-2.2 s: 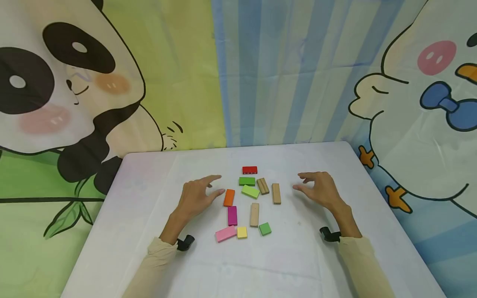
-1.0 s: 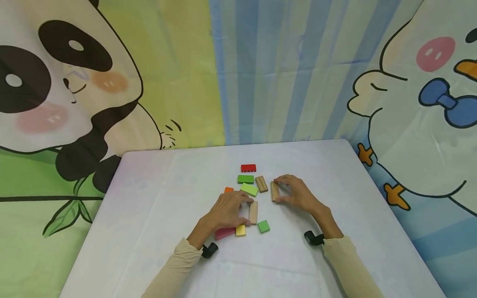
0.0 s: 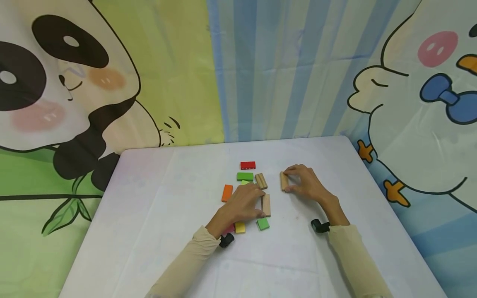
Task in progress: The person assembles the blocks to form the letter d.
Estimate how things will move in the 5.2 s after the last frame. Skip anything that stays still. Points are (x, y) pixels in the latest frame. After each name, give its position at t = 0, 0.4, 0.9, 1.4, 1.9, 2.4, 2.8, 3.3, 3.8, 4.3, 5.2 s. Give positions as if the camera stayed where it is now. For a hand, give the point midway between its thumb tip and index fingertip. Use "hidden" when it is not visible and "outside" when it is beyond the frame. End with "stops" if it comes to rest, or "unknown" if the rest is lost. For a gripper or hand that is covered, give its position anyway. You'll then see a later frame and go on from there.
plain wooden block: (266, 204) (278, 207) (282, 207) (285, 207) (290, 206) stops
left hand: (264, 206) (275, 208) (280, 209) (283, 211) (287, 212) (289, 212) (290, 211) (291, 210) (291, 207) (270, 188) (259, 181)
right hand: (283, 181) (285, 179) (285, 176) (285, 177) (287, 178) (288, 181) (288, 182) (289, 183) (290, 182) (289, 194) (288, 196)

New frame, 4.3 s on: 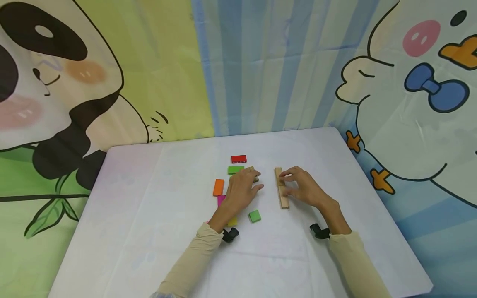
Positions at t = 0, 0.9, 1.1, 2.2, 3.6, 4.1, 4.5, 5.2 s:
grooved wooden block: (254, 175) (252, 174) (253, 174) (254, 173) (267, 159) (275, 157) stops
left hand: (260, 181) (249, 174) (250, 174) (250, 176) (264, 158) (272, 156) stops

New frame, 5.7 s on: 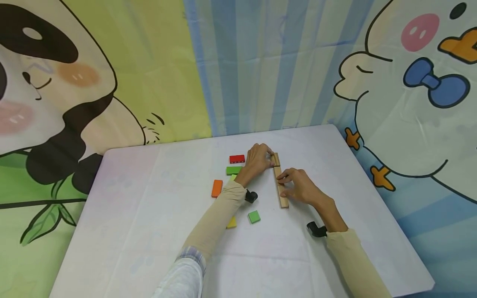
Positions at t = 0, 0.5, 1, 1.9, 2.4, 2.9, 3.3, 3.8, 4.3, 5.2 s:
red block: (237, 159) (237, 159) (237, 159) (237, 159) (239, 159) (239, 157) (242, 155) (245, 154) (259, 149) (270, 146)
left hand: (272, 158) (272, 158) (272, 159) (264, 155) (237, 156) (235, 157) (238, 152) (243, 152) (256, 147) (265, 144)

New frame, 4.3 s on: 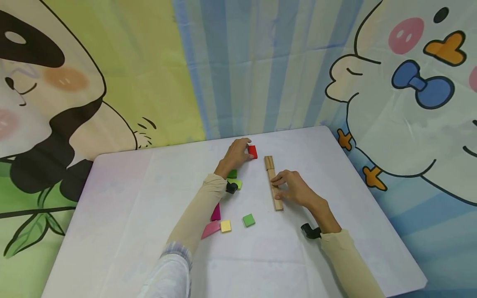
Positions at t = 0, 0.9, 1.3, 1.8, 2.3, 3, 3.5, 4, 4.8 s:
red block: (253, 152) (263, 149) stops
left hand: (250, 149) (259, 147) (262, 147) (264, 148) (264, 149) (254, 148) (227, 170) (219, 175) (222, 171)

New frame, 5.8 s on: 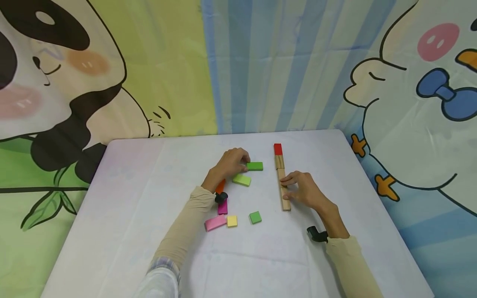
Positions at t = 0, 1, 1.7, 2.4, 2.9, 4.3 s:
green rectangular block: (254, 166) (263, 166) (268, 166) stops
left hand: (247, 167) (256, 166) (260, 166) (260, 164) (244, 175) (241, 183)

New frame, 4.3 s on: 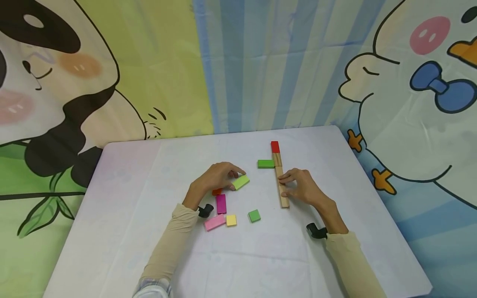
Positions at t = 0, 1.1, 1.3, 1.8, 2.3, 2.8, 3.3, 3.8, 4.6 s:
lime green block: (241, 182) (244, 174) (245, 173) (248, 171) stops
left hand: (239, 182) (242, 175) (243, 174) (245, 172) (247, 171) (248, 171) (249, 171) (236, 171) (211, 187)

